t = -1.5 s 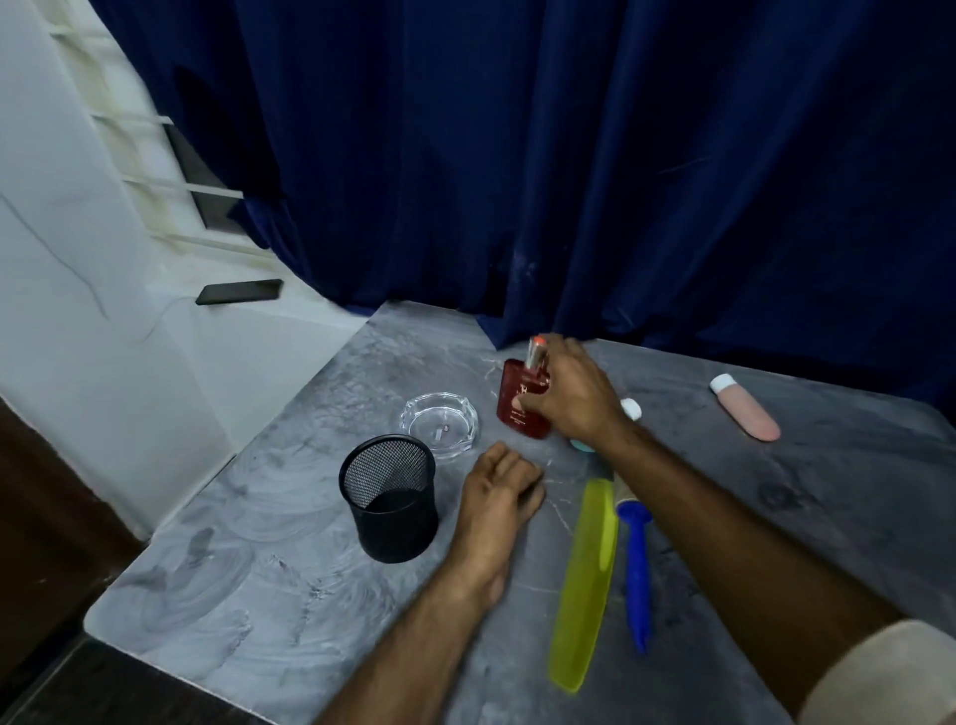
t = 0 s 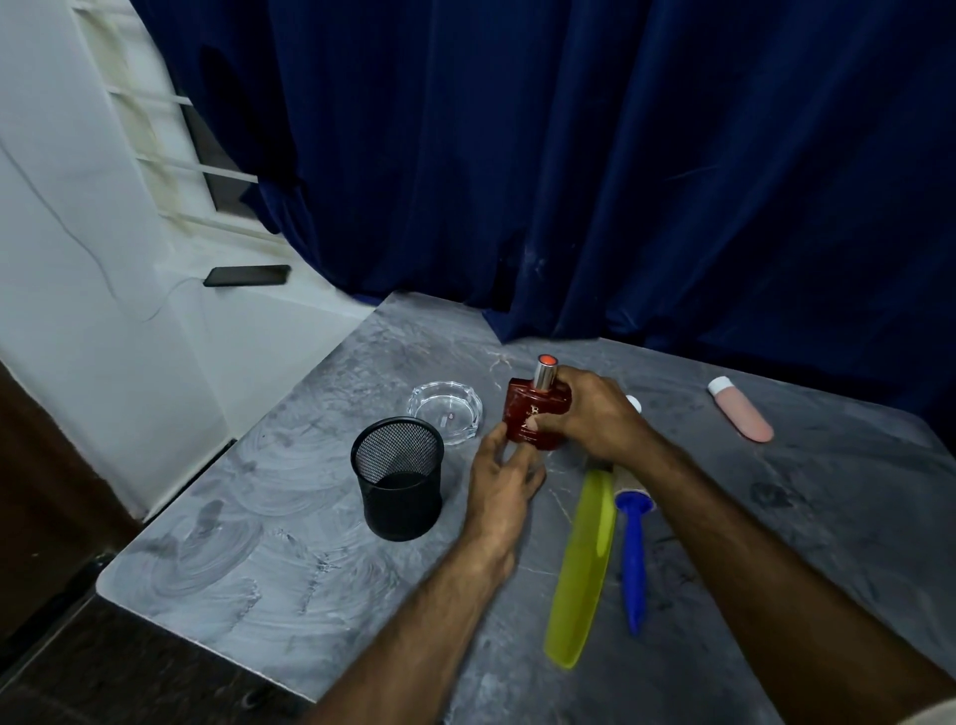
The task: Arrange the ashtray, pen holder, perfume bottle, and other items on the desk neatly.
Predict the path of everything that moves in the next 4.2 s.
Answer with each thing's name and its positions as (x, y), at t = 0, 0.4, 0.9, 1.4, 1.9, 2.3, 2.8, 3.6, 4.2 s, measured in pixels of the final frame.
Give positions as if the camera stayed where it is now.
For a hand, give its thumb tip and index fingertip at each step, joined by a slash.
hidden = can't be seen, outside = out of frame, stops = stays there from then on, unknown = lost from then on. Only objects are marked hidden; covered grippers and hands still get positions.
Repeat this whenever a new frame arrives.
light blue squeeze bottle: (627, 408) (627, 408) (609, 421) (617, 400) (642, 396) (582, 410) (528, 456) stops
left hand: (535, 454)/(530, 424) (547, 484)/(525, 455) (556, 502)/(543, 469) (565, 506)/(555, 471) (541, 509)/(532, 473) (532, 483)/(503, 429) (521, 494)/(504, 435) (527, 508)/(501, 447) (588, 595)/(567, 493)
right hand: (529, 425)/(539, 385) (635, 408)/(629, 382) (626, 405)/(623, 399) (640, 415)/(651, 407) (658, 422)/(661, 417) (549, 443)/(568, 414) (518, 474)/(540, 443) (536, 482)/(540, 444) (757, 414)/(794, 421)

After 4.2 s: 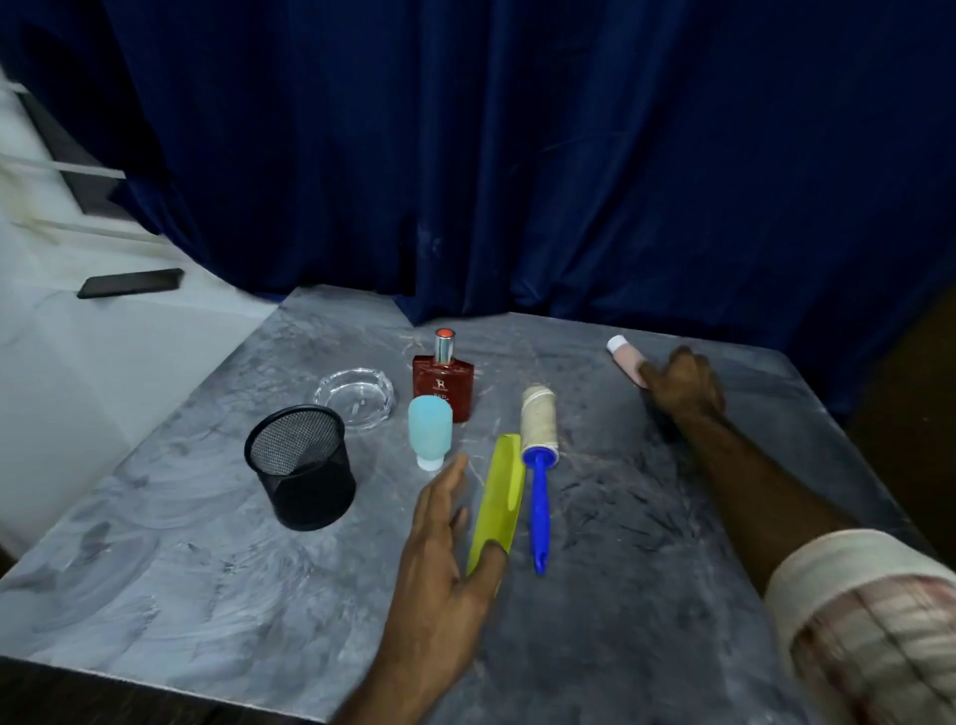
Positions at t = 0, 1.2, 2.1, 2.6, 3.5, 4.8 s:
pink squeeze bottle: (633, 363) (407, 474) (412, 490) stops
yellow comb: (497, 505) (497, 505) (497, 505) (497, 505) (505, 499) (492, 478)
lint roller with blue handle: (539, 468) (539, 468) (539, 468) (539, 468) (569, 448) (558, 474)
left hand: (489, 544)/(464, 454) (405, 546)/(377, 460) (409, 563)/(389, 478) (393, 598)/(400, 521) (526, 615)/(508, 535) (471, 551)/(486, 494)
right hand: (644, 364)/(677, 367) (410, 482)/(412, 448) (419, 497)/(413, 459) (509, 471)/(508, 456) (561, 461)/(579, 488) (547, 482)/(561, 510)

